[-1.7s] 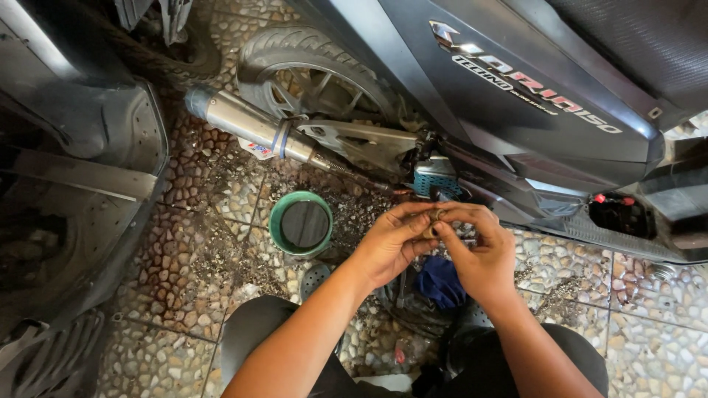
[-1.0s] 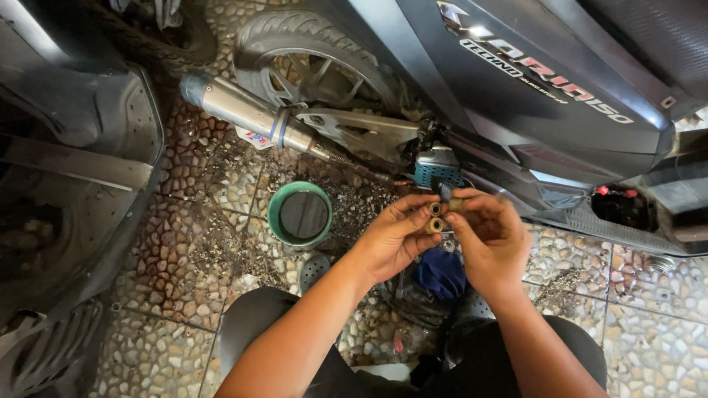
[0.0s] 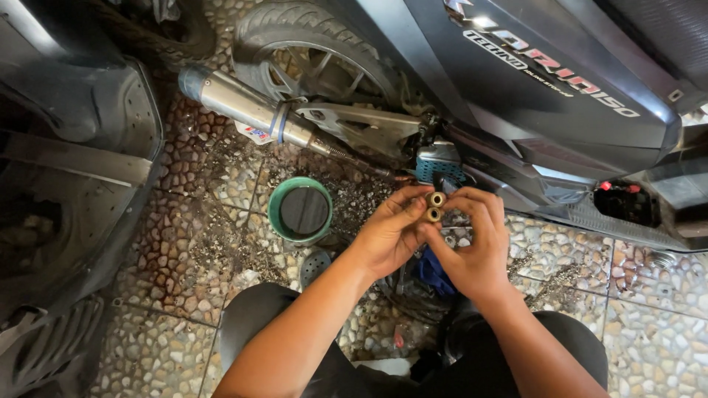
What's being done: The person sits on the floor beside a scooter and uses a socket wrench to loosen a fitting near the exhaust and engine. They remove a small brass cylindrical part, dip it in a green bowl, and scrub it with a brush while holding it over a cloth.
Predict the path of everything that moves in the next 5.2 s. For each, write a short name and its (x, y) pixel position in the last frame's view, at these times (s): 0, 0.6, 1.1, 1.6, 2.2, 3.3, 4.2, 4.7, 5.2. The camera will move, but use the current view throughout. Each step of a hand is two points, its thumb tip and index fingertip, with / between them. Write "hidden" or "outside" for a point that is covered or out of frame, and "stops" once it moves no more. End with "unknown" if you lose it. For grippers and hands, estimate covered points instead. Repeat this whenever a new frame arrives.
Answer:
left hand: (416, 199)/(429, 188) (415, 196)/(428, 187) (421, 201)/(428, 185) (424, 205)/(423, 188) (442, 219)/(444, 201) (437, 216)/(437, 184) (435, 217)/(444, 200) (420, 202)/(429, 186) (392, 174)/(414, 171)
right hand: (425, 225)/(446, 203) (426, 222)/(440, 205) (443, 212)/(453, 192) (439, 216)/(452, 200) (442, 215)/(450, 197) (432, 217)/(440, 199) stops

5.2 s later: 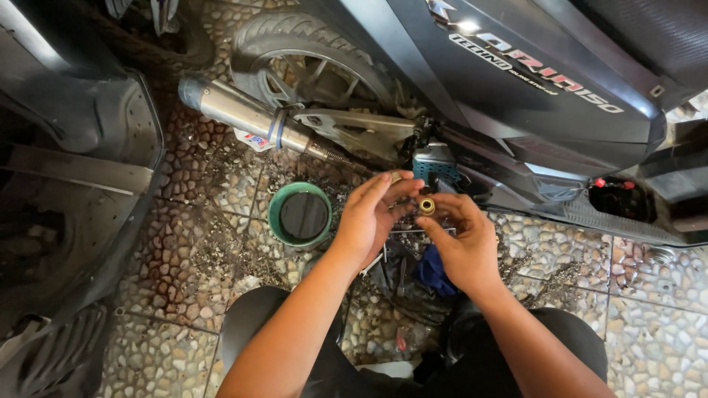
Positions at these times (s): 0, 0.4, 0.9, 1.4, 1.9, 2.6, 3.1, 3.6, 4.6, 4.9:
small brass-colored cylindrical rollers: (425, 206) (424, 204) (423, 200) (423, 199) (424, 204) (424, 200) (427, 199) (429, 198) (431, 247) (434, 235)
left hand: (385, 177)/(406, 174) (380, 174)/(409, 176) (406, 193)/(420, 181) (421, 204)/(428, 189) (435, 219)/(428, 196) (429, 212)/(433, 193) (414, 199)/(422, 186) (388, 184)/(405, 179) (429, 242)/(443, 241) (422, 228)/(443, 227)
right hand: (421, 222)/(429, 200) (420, 221)/(430, 199) (420, 220)/(429, 198) (420, 218)/(428, 196) (423, 221)/(430, 196) (425, 217)/(432, 200) (443, 212)/(446, 195) (440, 212)/(448, 195) (420, 263)/(434, 224) (429, 248)/(440, 215)

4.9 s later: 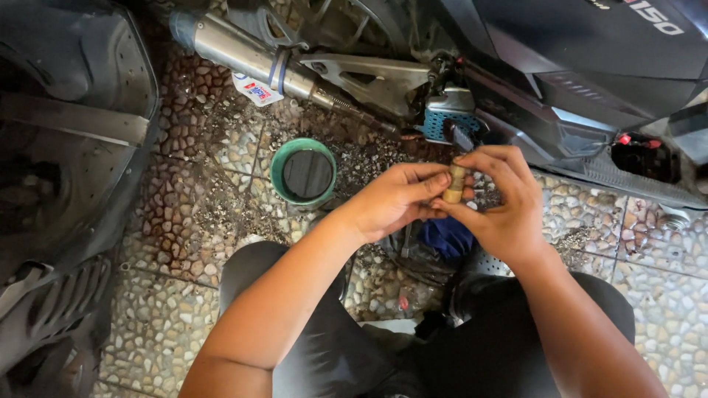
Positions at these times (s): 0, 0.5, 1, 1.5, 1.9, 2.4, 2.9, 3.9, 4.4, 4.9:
small brass-colored cylindrical rollers: (454, 185) (446, 190) (466, 199) (453, 192) (458, 191) (458, 192) (458, 197) (460, 187) (467, 177) (455, 184)
dark-handled cleaning brush: hidden hidden hidden hidden hidden (389, 212) (313, 167) (300, 139) (363, 142) (375, 156)
left hand: (441, 176)/(464, 177) (433, 182)/(456, 182) (417, 208)/(411, 213) (412, 239)/(404, 229) (405, 247)/(397, 244) (397, 218)/(396, 214) (321, 167)/(316, 162) (307, 145)/(299, 137) (361, 140)/(352, 138) (381, 156)/(372, 153)
right hand: (447, 198)/(464, 160) (435, 204)/(454, 169) (451, 216)/(474, 177) (444, 209)/(457, 175) (450, 207)/(461, 175) (451, 207)/(460, 178) (452, 211)/(459, 182) (450, 202)/(469, 172) (479, 177)/(472, 166) (467, 189)/(456, 170)

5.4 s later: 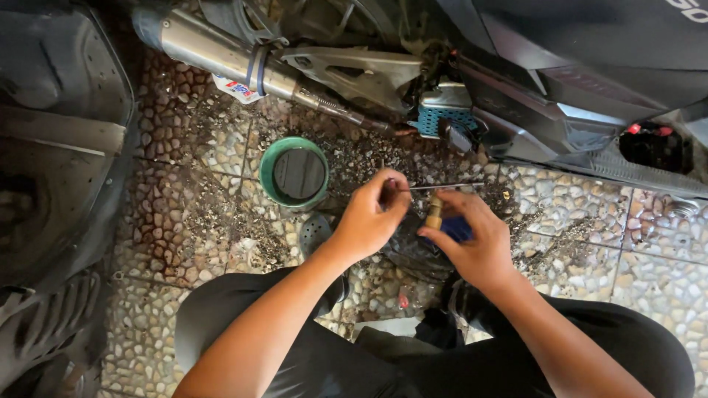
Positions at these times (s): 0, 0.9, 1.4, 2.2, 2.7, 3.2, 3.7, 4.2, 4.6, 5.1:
small brass-colored cylindrical rollers: (435, 212) (430, 214) (434, 214) (433, 215) (428, 215) (431, 215) (433, 212) (455, 199) (457, 211) (458, 214)
dark-handled cleaning brush: (388, 195) (397, 218) (403, 226) (396, 216) (392, 206) (397, 222) (396, 217) (361, 172) (388, 175) (389, 172)
left hand: (409, 198)/(406, 193) (424, 206)/(435, 201) (426, 207)/(438, 205) (428, 212)/(437, 208) (427, 206)/(434, 209) (423, 207)/(437, 208) (420, 201)/(433, 206) (345, 148)/(352, 164) (358, 166)/(367, 160) (359, 165)/(354, 147)
right hand: (424, 233)/(441, 194) (428, 235)/(435, 194) (432, 227)/(442, 195) (428, 231)/(437, 194) (426, 229)/(436, 196) (428, 232)/(437, 194) (431, 229)/(440, 190) (447, 217)/(466, 182) (449, 226)/(471, 188) (448, 227)/(473, 191)

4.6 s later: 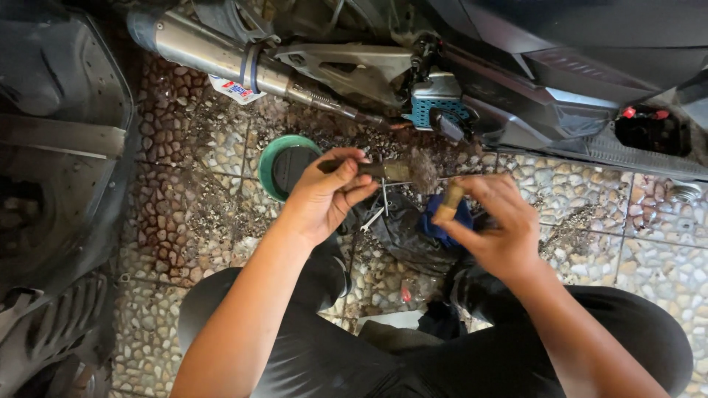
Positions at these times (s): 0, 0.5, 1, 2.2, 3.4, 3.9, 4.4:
small brass-colored cylindrical rollers: (448, 203) (448, 205) (442, 207) (474, 200) (434, 228) (427, 234) (418, 232)
dark-handled cleaning brush: (378, 170) (379, 167) (373, 177) (368, 179) (397, 216) (395, 212) (394, 208)
left hand: (348, 162)/(357, 156) (348, 161)/(344, 143) (348, 167)/(346, 154) (339, 174)/(335, 158) (389, 219)/(396, 179) (393, 218)/(400, 188) (398, 214)/(408, 184)
right hand: (441, 218)/(460, 180) (439, 219)/(462, 182) (432, 220)/(454, 188) (500, 217)/(456, 196) (430, 261)/(429, 215) (427, 257)/(429, 212) (418, 249)/(426, 209)

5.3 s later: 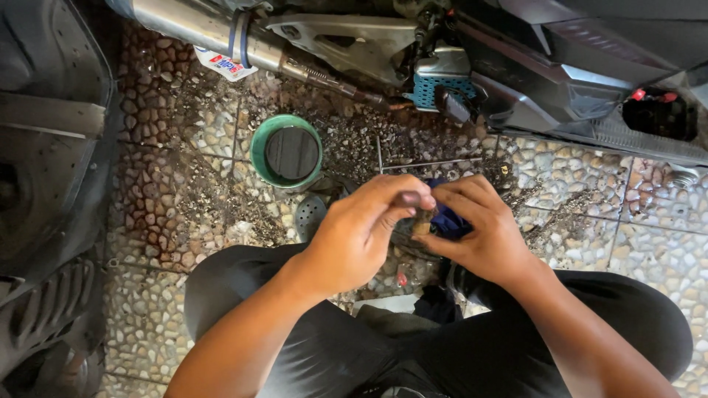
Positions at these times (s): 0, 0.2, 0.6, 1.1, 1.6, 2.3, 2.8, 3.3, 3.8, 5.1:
small brass-colored cylindrical rollers: (423, 222) (427, 214) (443, 205) (468, 199) (465, 203) (466, 209) (470, 196) (478, 201) (473, 210) (446, 215)
dark-handled cleaning brush: (409, 205) (403, 199) (379, 178) (387, 190) (384, 185) (382, 178) (389, 180) (395, 187) (399, 188) (412, 224)
left hand: (411, 209)/(422, 188) (404, 204)/(410, 198) (371, 180)/(367, 156) (381, 192)/(370, 167) (377, 187)/(363, 165) (366, 177)/(355, 160) (367, 176)/(359, 160) (366, 174)/(368, 162) (371, 176)/(378, 167) (420, 231)/(414, 210)
right hand: (424, 235)/(433, 196) (425, 233)/(434, 191) (436, 234)/(442, 190) (477, 220)/(459, 178) (478, 217)/(454, 183) (459, 229)/(467, 186) (465, 214)/(472, 176) (460, 234)/(488, 176) (451, 239)/(491, 183) (444, 227)/(457, 187)

